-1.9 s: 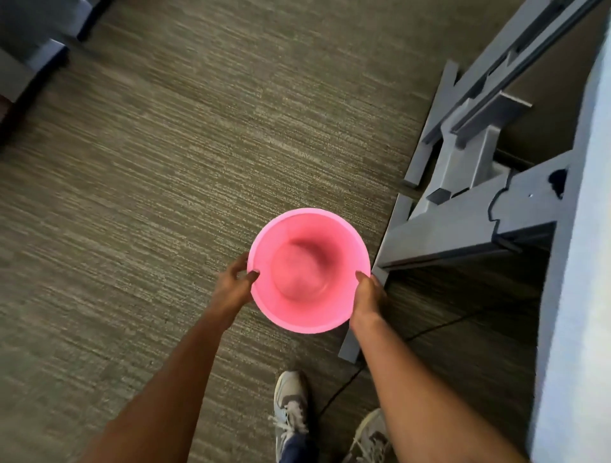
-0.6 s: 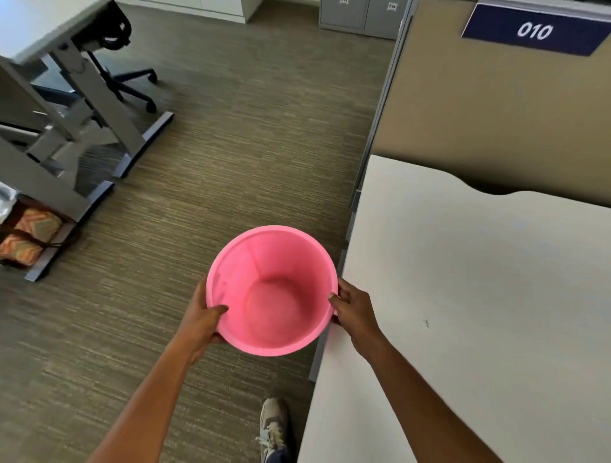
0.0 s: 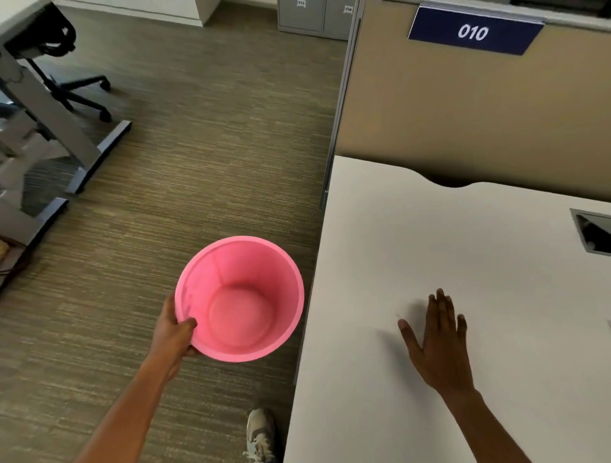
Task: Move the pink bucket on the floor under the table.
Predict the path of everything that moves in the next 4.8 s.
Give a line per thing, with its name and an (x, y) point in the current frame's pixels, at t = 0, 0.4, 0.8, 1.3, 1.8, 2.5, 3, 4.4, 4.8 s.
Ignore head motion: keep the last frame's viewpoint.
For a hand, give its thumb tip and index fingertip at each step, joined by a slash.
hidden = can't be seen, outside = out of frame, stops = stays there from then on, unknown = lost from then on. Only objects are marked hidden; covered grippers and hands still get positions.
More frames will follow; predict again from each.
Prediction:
pink plastic bucket: (240, 298) (247, 305) (254, 309) (256, 310) (255, 306) (230, 303) (249, 306) (252, 302) (252, 302)
left hand: (193, 327)/(185, 290) (203, 328)/(194, 294) (210, 332)/(204, 295) (214, 332)/(207, 297) (214, 328)/(204, 293) (197, 329)/(188, 306) (225, 322)/(219, 303) (204, 242)/(200, 239) (306, 254)/(294, 227)
right hand: (406, 323)/(435, 300) (380, 331)/(415, 309) (304, 319)/(337, 290) (300, 316)/(335, 289) (290, 303)/(322, 280) (263, 295)/(274, 294) (274, 306)/(275, 305) (267, 244)/(272, 247) (370, 292)/(381, 275)

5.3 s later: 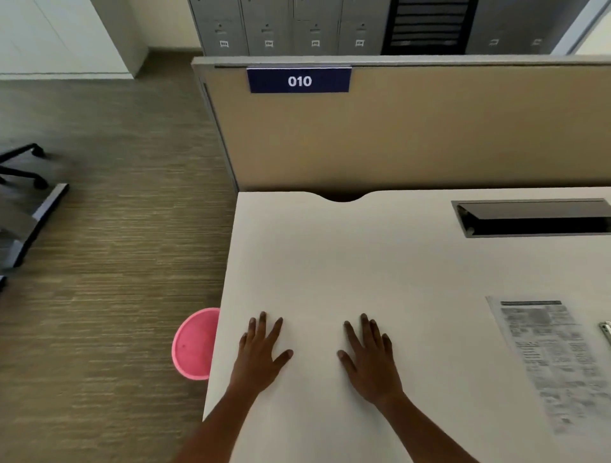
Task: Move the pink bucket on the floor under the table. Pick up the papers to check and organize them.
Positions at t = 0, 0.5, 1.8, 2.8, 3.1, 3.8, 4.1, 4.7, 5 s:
stack of printed papers: (554, 363) (554, 363) (554, 363) (555, 368) (557, 366) (586, 309) (577, 308) (567, 301) (578, 307)
left hand: (290, 348)/(276, 314) (289, 349)/(276, 314) (538, 349)/(499, 336) (540, 358)/(531, 336) (537, 357)/(527, 338) (581, 321)/(578, 303) (571, 320)/(580, 294) (568, 319)/(578, 295) (570, 303)/(571, 288)
right hand: (343, 350)/(351, 321) (345, 345)/(350, 317) (589, 358)/(580, 336) (590, 356)/(595, 331) (599, 339)/(587, 335) outside outside (603, 321)/(609, 311) outside

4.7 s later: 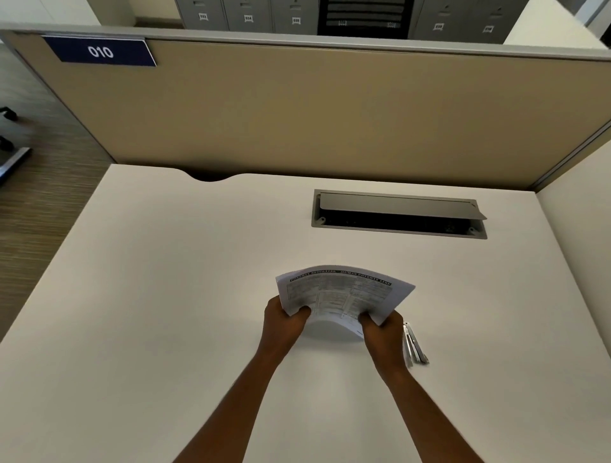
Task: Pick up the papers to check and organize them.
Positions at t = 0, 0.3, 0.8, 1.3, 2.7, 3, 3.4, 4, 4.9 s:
stack of printed papers: (339, 294) (337, 300) (337, 286) (348, 280) (327, 285) (328, 287) (330, 294) (326, 287) (321, 286)
left hand: (306, 309)/(314, 287) (298, 292)/(306, 278) (302, 282)/(310, 276) (307, 294)/(308, 275) (272, 289)/(277, 281) (282, 301)/(286, 290) (276, 308)/(282, 300) (276, 301)/(277, 293) (267, 292)/(269, 274)
right hand: (361, 316)/(360, 306) (367, 309)/(364, 300) (363, 299)/(365, 285) (375, 289)/(379, 271) (378, 300)/(376, 296) (373, 303)/(373, 298) (373, 307)/(376, 302) (374, 306)/(378, 298) (377, 299)/(377, 287)

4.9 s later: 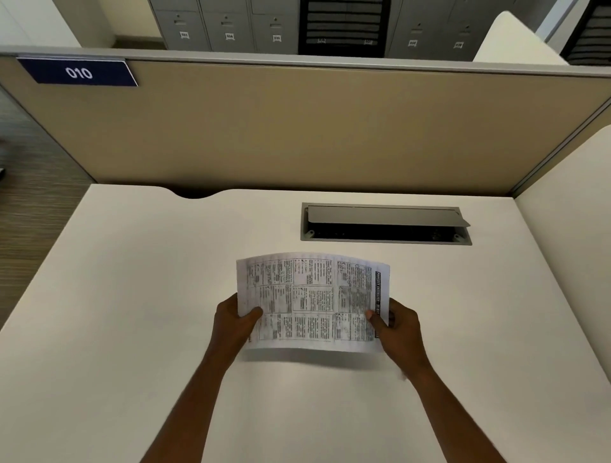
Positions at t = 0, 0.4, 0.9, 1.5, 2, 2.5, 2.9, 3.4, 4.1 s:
stack of printed papers: (313, 302) (329, 304) (329, 298) (324, 302) (332, 301) (331, 300) (332, 298) (336, 308) (335, 309)
left hand: (259, 311)/(260, 292) (305, 276)/(297, 238) (294, 259)/(298, 256) (291, 285)/(296, 272) (296, 299)/(306, 281) (295, 304)/(304, 290) (300, 300)/(304, 289) (274, 221)/(284, 208) (269, 219)/(289, 213)
right hand: (370, 311)/(369, 299) (374, 288)/(365, 284) (394, 279)/(395, 272) (360, 294)/(359, 280) (359, 304)/(359, 289) (360, 303)/(361, 289) (359, 303)/(360, 289) (370, 292)/(369, 273) (366, 294)/(362, 272)

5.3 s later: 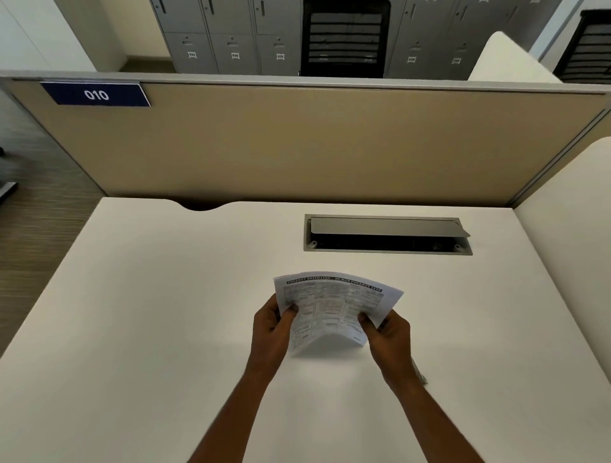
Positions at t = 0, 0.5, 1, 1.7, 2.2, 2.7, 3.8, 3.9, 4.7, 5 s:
stack of printed papers: (331, 307) (336, 305) (338, 311) (319, 304) (319, 306) (318, 307) (312, 309) (312, 309) (307, 318) (318, 324)
small metal stapler: (421, 375) hidden hidden (407, 358) (407, 356) (420, 282) (405, 303) (404, 308) (435, 268) (418, 265)
left hand: (295, 305)/(304, 291) (303, 300)/(305, 287) (305, 295)/(310, 288) (288, 289)/(294, 281) (288, 289)/(296, 281) (289, 288)/(296, 278) (293, 292)/(300, 282) (294, 292)/(301, 284) (297, 295)/(305, 290) (304, 299)/(309, 294)
right hand: (360, 314)/(362, 300) (362, 314)/(364, 301) (370, 318)/(369, 303) (399, 359)/(410, 355) (400, 362)/(407, 363) (423, 273)/(413, 271) (403, 285)/(397, 281) (392, 294)/(394, 289) (434, 262)/(431, 253) (417, 258)/(415, 249)

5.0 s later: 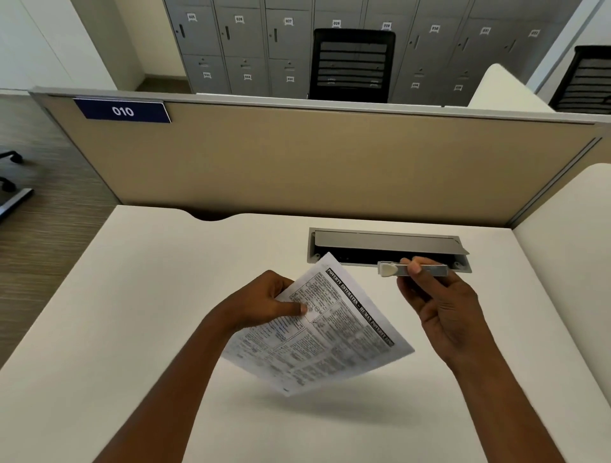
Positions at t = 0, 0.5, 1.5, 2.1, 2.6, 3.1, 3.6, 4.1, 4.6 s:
stack of printed papers: (320, 329) (323, 344) (323, 313) (318, 329) (313, 324) (304, 289) (312, 277) (296, 270) (285, 273)
small metal stapler: (412, 270) (399, 327) (421, 347) (399, 363) (400, 362) (402, 351) (384, 367) (376, 376) (377, 334)
left hand: (307, 305)/(312, 301) (312, 318)/(316, 312) (257, 312)/(259, 304) (257, 335)/(259, 329) (255, 328)/(256, 321) (268, 304)/(240, 295) (305, 296)/(294, 274) (292, 284)/(285, 266) (280, 288)/(273, 268)
right hand: (413, 269)/(412, 260) (379, 291)/(380, 287) (396, 306)/(395, 298) (378, 338)/(377, 335) (377, 332)/(376, 328) (381, 311)/(382, 313) (370, 324)/(372, 325) (374, 359)/(377, 356) (384, 338)/(377, 337)

